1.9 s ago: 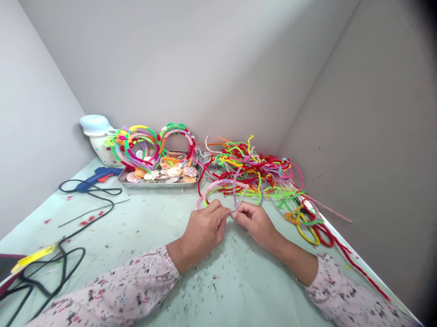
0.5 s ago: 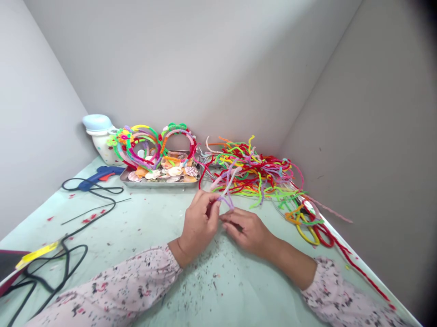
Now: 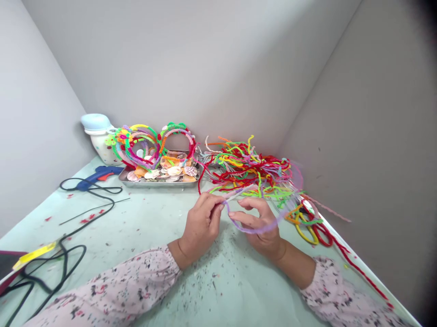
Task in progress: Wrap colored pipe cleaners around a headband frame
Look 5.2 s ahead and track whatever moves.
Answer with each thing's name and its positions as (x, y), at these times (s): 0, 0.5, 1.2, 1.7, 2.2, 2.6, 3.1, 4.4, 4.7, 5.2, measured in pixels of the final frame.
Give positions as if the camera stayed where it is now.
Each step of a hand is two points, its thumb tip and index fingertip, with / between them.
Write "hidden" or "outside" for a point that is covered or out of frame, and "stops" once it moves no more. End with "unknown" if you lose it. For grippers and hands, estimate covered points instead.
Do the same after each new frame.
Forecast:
headband frame partly wrapped in pink: (229, 193) (224, 192) (225, 193) (224, 191) (223, 188) (222, 185) (223, 187) stops
purple pipe cleaner: (272, 225) (268, 253) (267, 253) (266, 252) (266, 248) (265, 242) (262, 239) (247, 203) (246, 199) (245, 196)
left hand: (221, 206)/(227, 203) (225, 209)/(232, 205) (224, 209)/(232, 207) (225, 209)/(231, 208) (224, 211)/(231, 209) (224, 211)/(230, 210) (223, 209)/(228, 208) (224, 214)/(229, 213) stops
right hand: (243, 217)/(231, 217) (236, 210)/(231, 206) (235, 210)/(232, 207) (235, 210)/(232, 209) (234, 211)/(234, 211) (232, 212)/(233, 213) (232, 211)/(230, 209) (232, 210)/(231, 213) (233, 210)/(232, 214) (233, 210)/(234, 217)

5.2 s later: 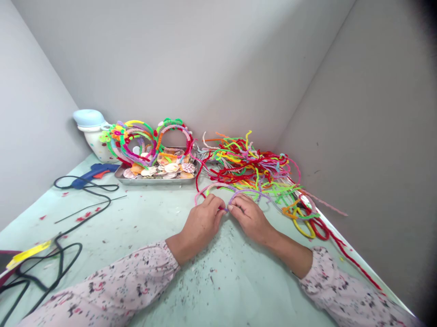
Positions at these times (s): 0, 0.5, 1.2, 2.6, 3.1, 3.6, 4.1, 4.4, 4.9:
headband frame partly wrapped in pink: (219, 185) (220, 186) (220, 185) (220, 184) (219, 184) (221, 193) stops
purple pipe cleaner: (243, 192) (244, 190) (241, 186) (253, 195) (257, 198) (255, 207) (263, 209) (264, 209) (269, 230)
right hand: (230, 206)/(231, 213) (231, 206)/(234, 215) (231, 206)/(230, 204) (229, 209)/(229, 208) (230, 209)/(229, 210) (229, 212)/(227, 209) (230, 213)/(229, 215) (230, 213)/(229, 215) (232, 211)/(231, 217)

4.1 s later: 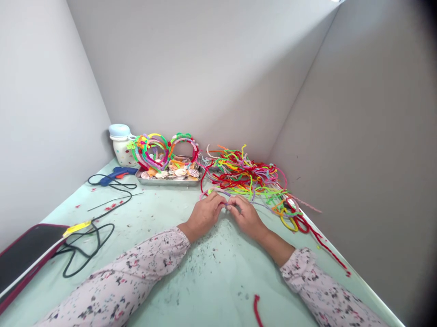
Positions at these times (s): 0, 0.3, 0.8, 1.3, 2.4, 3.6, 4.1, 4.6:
purple pipe cleaner: (255, 203) (255, 203) (259, 217) (264, 220) (238, 185) stops
right hand: (229, 206)/(228, 208) (230, 206)/(228, 208) (231, 204)/(230, 209) (231, 204)/(231, 209) (227, 197)/(226, 201) stops

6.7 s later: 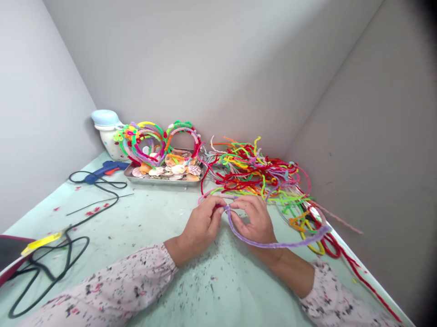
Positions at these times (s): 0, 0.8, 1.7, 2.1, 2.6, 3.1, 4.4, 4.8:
purple pipe cleaner: (270, 245) (268, 241) (256, 210) (252, 208) (250, 205) (246, 200) (244, 197) (243, 194)
right hand: (233, 211)/(231, 206) (231, 211)/(231, 209) (230, 212)/(230, 211) (230, 212)/(229, 212) (230, 211)/(229, 211) (232, 210)/(232, 216) stops

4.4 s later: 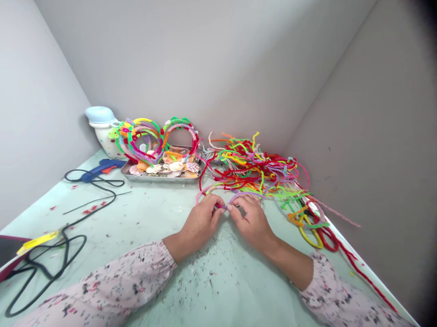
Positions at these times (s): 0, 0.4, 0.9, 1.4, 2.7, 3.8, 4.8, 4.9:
purple pipe cleaner: (242, 193) (242, 190) (241, 189) (242, 186) (243, 186) (259, 203) (237, 193) (237, 193)

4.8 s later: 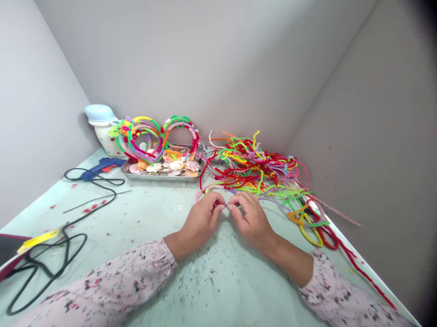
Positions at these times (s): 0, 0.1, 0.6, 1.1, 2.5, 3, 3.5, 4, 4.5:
purple pipe cleaner: (238, 192) (238, 192) (273, 227) (276, 233) (273, 224) (249, 200) (258, 211) (257, 212) (247, 209)
left hand: (221, 206)/(224, 207) (221, 206)/(224, 208) (220, 205)/(224, 207) (221, 206)/(224, 208) (221, 205)/(228, 205) (217, 197)/(220, 194) (218, 199)/(222, 197) (221, 201)/(225, 202) (222, 201)/(224, 205)
right hand: (231, 205)/(230, 208) (231, 205)/(230, 210) (230, 205)/(229, 208) (231, 206)/(230, 212) (231, 205)/(231, 202) (222, 220)/(217, 219) (233, 204)/(228, 203) (233, 205)/(229, 201) (235, 199)/(234, 192)

